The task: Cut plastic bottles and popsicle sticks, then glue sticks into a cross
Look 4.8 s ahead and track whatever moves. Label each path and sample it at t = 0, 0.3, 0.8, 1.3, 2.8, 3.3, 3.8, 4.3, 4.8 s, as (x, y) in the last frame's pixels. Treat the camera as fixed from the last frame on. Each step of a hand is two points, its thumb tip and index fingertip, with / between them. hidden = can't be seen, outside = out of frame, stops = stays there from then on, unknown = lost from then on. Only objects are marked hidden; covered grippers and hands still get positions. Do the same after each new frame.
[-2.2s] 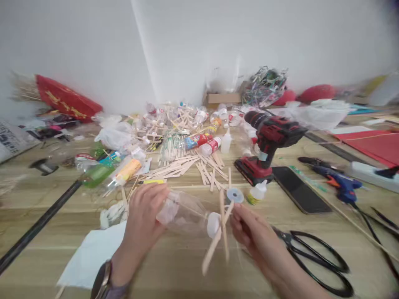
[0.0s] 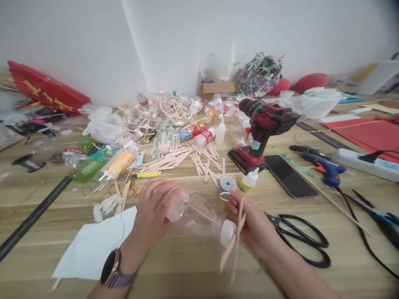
clear bottle with popsicle-stick propeller: (196, 215) (195, 216) (163, 201) (158, 193) (203, 225) (175, 208) (171, 203) (190, 212) (191, 212)
white plastic pull ring: (225, 196) (231, 194) (277, 177) (278, 174) (236, 193) (285, 176) (269, 175) (248, 183) (248, 183)
left hand: (174, 202)/(183, 189) (171, 202)/(181, 190) (152, 193)/(151, 178) (148, 189)/(145, 173) (172, 204)/(187, 198) (156, 196)/(162, 184) (152, 194)/(156, 177) (165, 198)/(173, 185) (168, 200)/(175, 186)
right hand: (229, 188)/(236, 208) (234, 185)/(240, 203) (276, 170)/(288, 186) (281, 167)/(291, 186) (242, 182)/(247, 202) (286, 167)/(301, 185) (271, 169)/(282, 187) (250, 180)/(258, 194) (250, 178)/(259, 194)

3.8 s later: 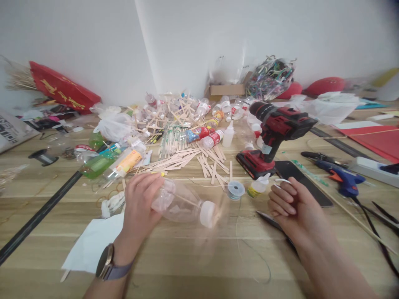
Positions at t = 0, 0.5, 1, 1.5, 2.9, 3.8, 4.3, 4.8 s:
clear bottle with popsicle-stick propeller: (180, 204) (198, 214) (199, 215) (185, 211) (180, 196) (176, 191) (145, 200) (153, 200)
white plastic pull ring: (282, 182) (260, 188) (259, 189) (304, 184) (262, 184) (263, 185) (311, 182) (338, 175)
left hand: (160, 194)/(165, 177) (173, 199)/(183, 186) (175, 200)/(184, 187) (162, 195)/(170, 184) (160, 191)/(163, 174) (161, 192)/(157, 172) (152, 201)/(154, 186) (154, 191)/(162, 186)
right hand: (285, 175)/(295, 195) (262, 185)/(269, 200) (262, 184)/(270, 200) (304, 177)/(323, 195) (269, 180)/(269, 195) (270, 180)/(276, 196) (309, 175)/(331, 195) (345, 179)/(360, 187)

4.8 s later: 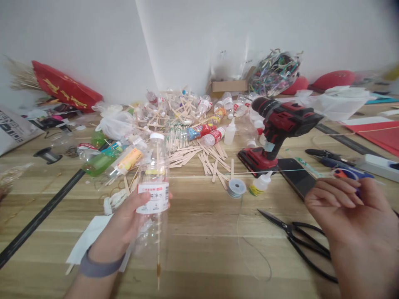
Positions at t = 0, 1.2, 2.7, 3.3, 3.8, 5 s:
clear bottle with popsicle-stick propeller: (153, 198) (193, 220) (170, 207) (185, 219) (186, 219) (181, 221)
white plastic pull ring: (345, 173) (233, 207) (259, 181) (227, 204) (227, 205) (224, 215)
left hand: (153, 188)/(162, 183) (193, 206)/(202, 198) (175, 198)/(180, 185) (193, 215)/(198, 195) (194, 217)/(200, 196) (176, 206)/(197, 201)
right hand: (352, 177)/(368, 185) (235, 206)/(233, 231) (273, 180)/(274, 207) (225, 205)/(229, 222) (224, 207)/(228, 224) (213, 220)/(220, 234)

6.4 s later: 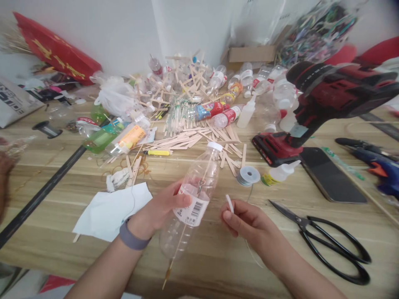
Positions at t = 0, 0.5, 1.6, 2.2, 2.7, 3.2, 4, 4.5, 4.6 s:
clear bottle with popsicle-stick propeller: (191, 207) (197, 214) (182, 182) (187, 181) (197, 184) (198, 187) (190, 171) (188, 160) (188, 163)
white plastic pull ring: (229, 204) (230, 205) (208, 226) (215, 227) (219, 245) (218, 256) (194, 230) (232, 176) (241, 170)
left hand: (195, 199)/(205, 185) (203, 230)/(209, 189) (181, 167)/(184, 167) (203, 227)/(210, 228) (204, 242)/(214, 242) (207, 246)/(211, 243) (187, 194)/(196, 189) (165, 177)/(169, 150) (156, 173)/(167, 150)
right hand: (220, 209)/(226, 226) (220, 209)/(225, 224) (195, 229)/(204, 253) (204, 224)/(208, 253) (209, 241)/(213, 280) (211, 250)/(210, 292) (183, 231)/(177, 263) (227, 173)/(210, 176) (226, 173)/(213, 180)

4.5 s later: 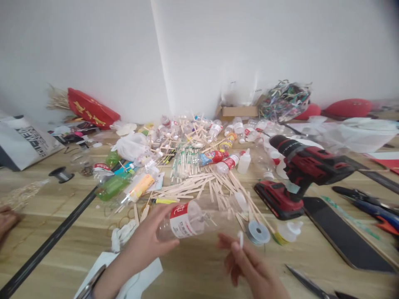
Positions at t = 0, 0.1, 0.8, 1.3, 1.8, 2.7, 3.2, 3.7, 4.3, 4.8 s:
clear bottle with popsicle-stick propeller: (196, 218) (197, 221) (194, 223) (198, 228) (197, 225) (199, 224) (195, 223) (212, 184) (177, 149) (159, 130)
white plastic pull ring: (241, 241) (248, 233) (219, 258) (219, 258) (219, 258) (219, 258) (218, 258) (218, 258) (157, 233) (121, 218)
left hand: (174, 238)/(179, 206) (166, 232)/(177, 207) (154, 220)/(168, 206) (156, 221)/(173, 209) (156, 220)/(173, 206) (160, 208)/(176, 197) (167, 198)/(183, 188) (212, 261)/(213, 263) (111, 235)/(126, 233) (115, 225)/(125, 225)
right hand: (235, 237)/(219, 235) (235, 237)/(223, 240) (246, 240)/(239, 226) (262, 237)/(255, 248) (271, 232)/(257, 214) (240, 253)/(223, 237) (233, 280)/(209, 282) (240, 233)/(225, 228) (190, 170)/(187, 173) (164, 145)/(164, 140)

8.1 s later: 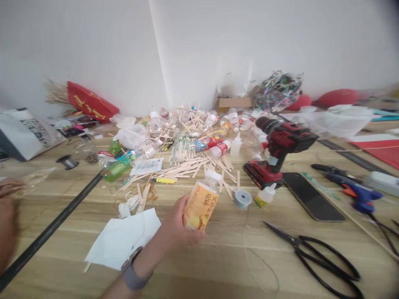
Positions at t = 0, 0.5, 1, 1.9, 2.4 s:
small bottle with orange label: (201, 206) (208, 237) (187, 243) (181, 204) (199, 221)
white bottle cap: (213, 176) (226, 216) (243, 205) (218, 220) hidden
left hand: (203, 232)/(196, 195) (196, 250)/(205, 213) (187, 270)/(201, 224) (189, 210)/(182, 192) (188, 235)/(195, 206)

